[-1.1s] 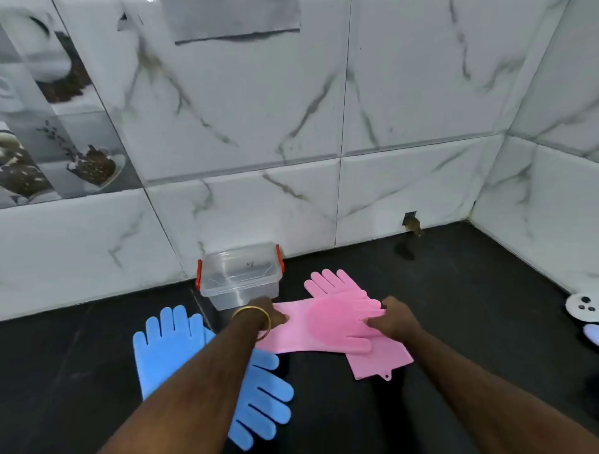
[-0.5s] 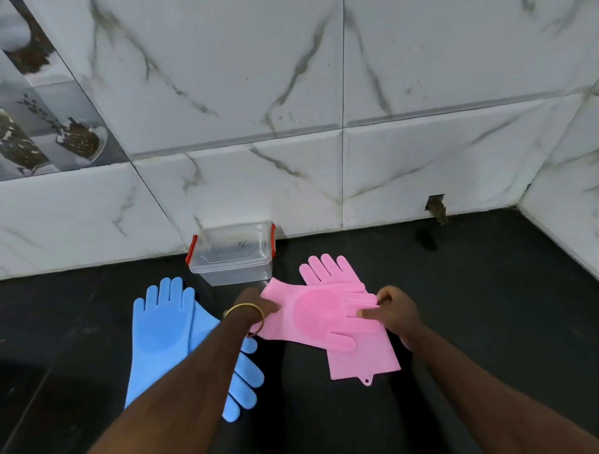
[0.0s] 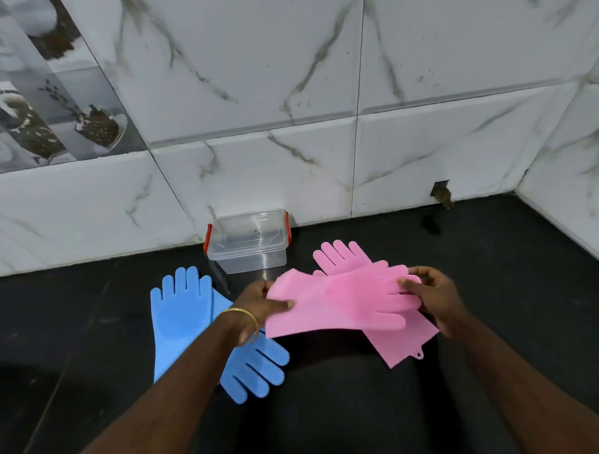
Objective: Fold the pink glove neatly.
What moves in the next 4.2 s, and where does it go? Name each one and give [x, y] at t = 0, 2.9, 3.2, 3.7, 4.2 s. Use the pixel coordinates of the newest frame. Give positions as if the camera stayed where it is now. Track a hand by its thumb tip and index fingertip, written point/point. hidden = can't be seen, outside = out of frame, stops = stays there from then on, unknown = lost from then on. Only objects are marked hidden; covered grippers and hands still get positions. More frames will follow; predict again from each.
pink silicone glove: [342, 300] [254, 409] stops
pink silicone glove: [393, 337] [283, 228] [318, 228] [339, 308] [334, 331]
left hand: [293, 306]/[284, 293] [256, 162]/[260, 156] [258, 227]/[261, 206] [271, 325]/[272, 289] [271, 362]/[264, 315]
right hand: [402, 283]/[406, 276] [212, 205]/[246, 177] [308, 245]/[314, 232] [433, 296]/[407, 302] [427, 299]/[386, 299]

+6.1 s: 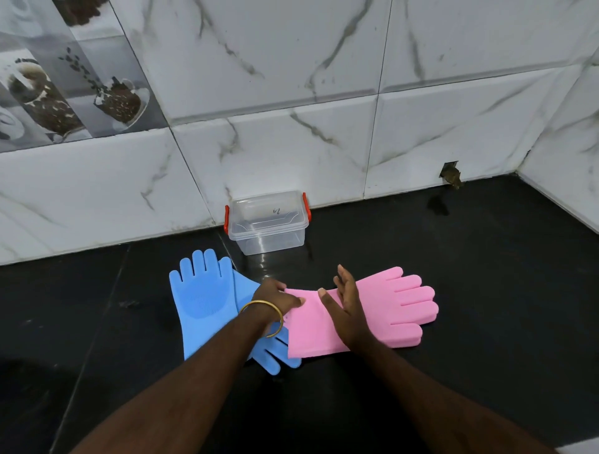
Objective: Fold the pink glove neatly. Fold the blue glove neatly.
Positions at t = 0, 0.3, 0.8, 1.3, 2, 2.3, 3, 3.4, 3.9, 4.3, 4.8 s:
pink silicone glove: hidden [365, 329] [395, 318] [388, 310] [400, 250] [387, 281] [390, 251] [385, 271] [375, 278] [398, 274] [398, 274]
pink silicone glove: [365, 313] [406, 299] hidden hidden hidden hidden hidden hidden hidden hidden hidden
blue silicone glove: [248, 298] [248, 298] [248, 298] [248, 298] [248, 298] [248, 298] [248, 298] [248, 298] [248, 298] [248, 298] [252, 320]
blue silicone glove: [206, 305] [206, 305] [206, 305] [206, 305] [206, 305] [206, 305] [206, 305] [206, 305] [206, 305] [206, 305] [210, 318]
left hand: [303, 300]/[286, 289] [358, 285]/[339, 262] [398, 290]/[367, 275] [363, 301]/[329, 297] [402, 257]/[392, 254] [389, 289]/[383, 279] [377, 257]/[367, 248] [379, 285]/[364, 275] [372, 291]/[351, 281] [305, 286]/[293, 282] [192, 326]/[166, 326]
right hand: [321, 292]/[338, 267] [370, 261]/[352, 260] [395, 301]/[405, 264] [401, 309]/[401, 276] [416, 223]/[386, 262] [383, 284]/[371, 288] [422, 241]/[415, 235] [418, 275]/[410, 268] [405, 285]/[407, 280] [344, 275]/[360, 258] [276, 327]/[288, 322]

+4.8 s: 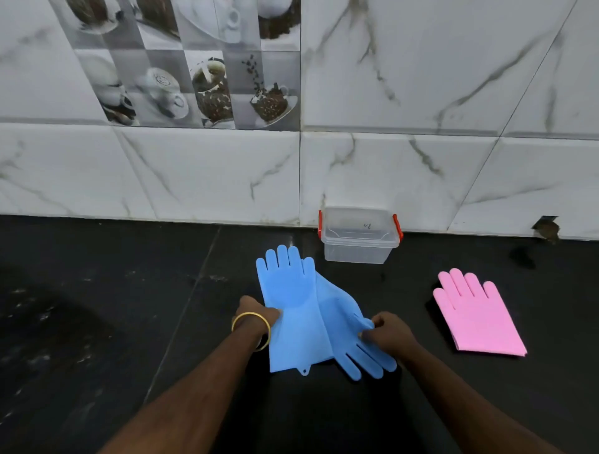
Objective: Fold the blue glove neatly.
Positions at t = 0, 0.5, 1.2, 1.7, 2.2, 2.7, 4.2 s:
blue silicone glove: [344, 323] [341, 309] [371, 280] [364, 327] [358, 331] [354, 344] [354, 344]
blue silicone glove: [294, 311] [263, 308] [259, 309] [259, 309] [265, 309] [266, 303] [380, 213]
left hand: [279, 314]/[252, 307] [237, 304]/[230, 302] [281, 293]/[330, 290] [309, 332]/[304, 317] [244, 332]/[221, 323] [233, 314]/[237, 308] [299, 197]/[308, 195]
right hand: [360, 336]/[372, 334] [373, 314]/[379, 302] [397, 254]/[380, 246] [399, 319]/[393, 306] [401, 323]/[411, 300] [351, 321]/[359, 297] [406, 214]/[380, 205]

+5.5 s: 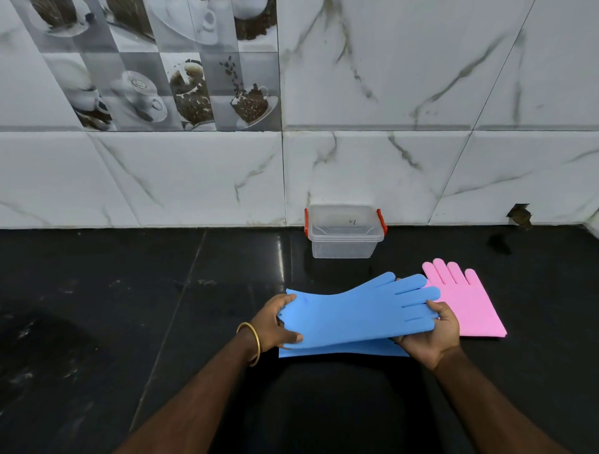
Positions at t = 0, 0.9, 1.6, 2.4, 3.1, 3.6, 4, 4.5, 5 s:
blue silicone glove: [346, 349] hidden hidden hidden [436, 302] [482, 277] [517, 282] [485, 288] [469, 288]
blue silicone glove: [356, 314] [348, 322] [343, 324] [344, 321] [419, 314] hidden hidden hidden hidden
left hand: [301, 340]/[294, 298] [295, 348]/[283, 301] [292, 319]/[282, 303] [303, 340]/[299, 301] [381, 311]/[366, 273] [407, 329]/[400, 298] [421, 342]/[387, 287] [370, 344]/[360, 314] [355, 341]/[346, 308]
right hand: [422, 301]/[402, 289] [409, 316]/[411, 304] [339, 344]/[350, 305] [339, 338]/[353, 307] [386, 276]/[362, 283] [401, 293]/[399, 282] [397, 317]/[393, 295] [389, 311]/[389, 291] [390, 304]/[393, 284]

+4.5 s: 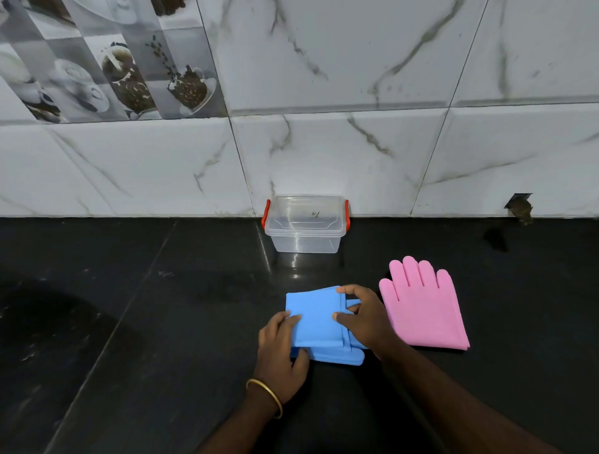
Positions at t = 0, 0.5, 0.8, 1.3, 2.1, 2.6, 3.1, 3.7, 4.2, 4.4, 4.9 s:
blue silicone glove: [320, 323] [323, 322] [324, 327] [321, 327] [307, 281] [248, 298] [219, 307] [215, 297] [215, 300] [214, 301] [200, 296]
left hand: [304, 350]/[300, 316] [292, 344]/[289, 309] [298, 352]/[297, 312] [299, 319]/[283, 312] [289, 271]/[297, 255] [191, 293]/[198, 300] [171, 314]/[182, 308] [178, 312]/[175, 298] [182, 314]/[174, 300] [182, 314]/[174, 298] [254, 290]/[240, 258]
right hand: [335, 315]/[337, 292] [336, 307]/[343, 285] [340, 316]/[346, 291] [338, 321]/[336, 298] [309, 253]/[301, 277] [233, 293]/[237, 288] [206, 309]/[210, 302] [213, 316]/[228, 302] [213, 327]/[232, 302] [216, 333]/[242, 300] [280, 309]/[294, 276]

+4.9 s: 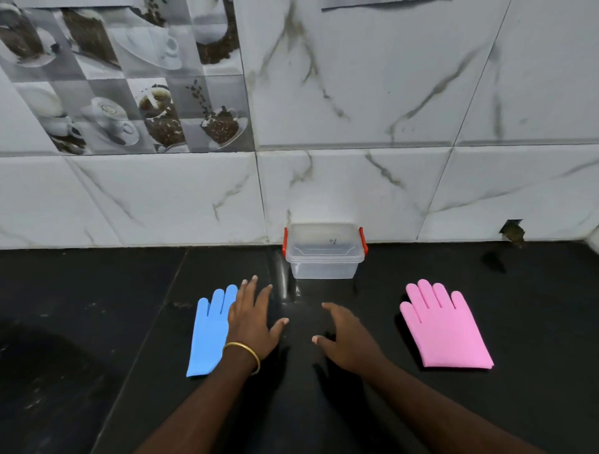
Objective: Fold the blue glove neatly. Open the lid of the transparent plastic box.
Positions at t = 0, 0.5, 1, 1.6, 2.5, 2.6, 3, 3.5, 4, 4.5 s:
clear plastic box with red latches: [324, 250] [326, 248] [324, 253] [330, 300] [333, 326] [333, 325] [333, 326] [330, 326] [330, 331] [328, 325]
left hand: [285, 318]/[268, 286] [321, 260]/[291, 231] [316, 251]/[292, 236] [320, 308]/[294, 286] [284, 302]/[283, 316] [286, 304]/[281, 318] [288, 312]/[282, 315] [273, 316]/[277, 331] [335, 296]/[316, 268] [383, 347]/[349, 282]
right hand: [314, 336]/[323, 302] [345, 247]/[360, 228] [333, 250]/[348, 235] [343, 308]/[358, 282] [296, 346]/[304, 290] [296, 348]/[303, 293] [296, 348]/[302, 294] [296, 349]/[302, 293] [326, 305]/[328, 276] [378, 303]/[379, 315]

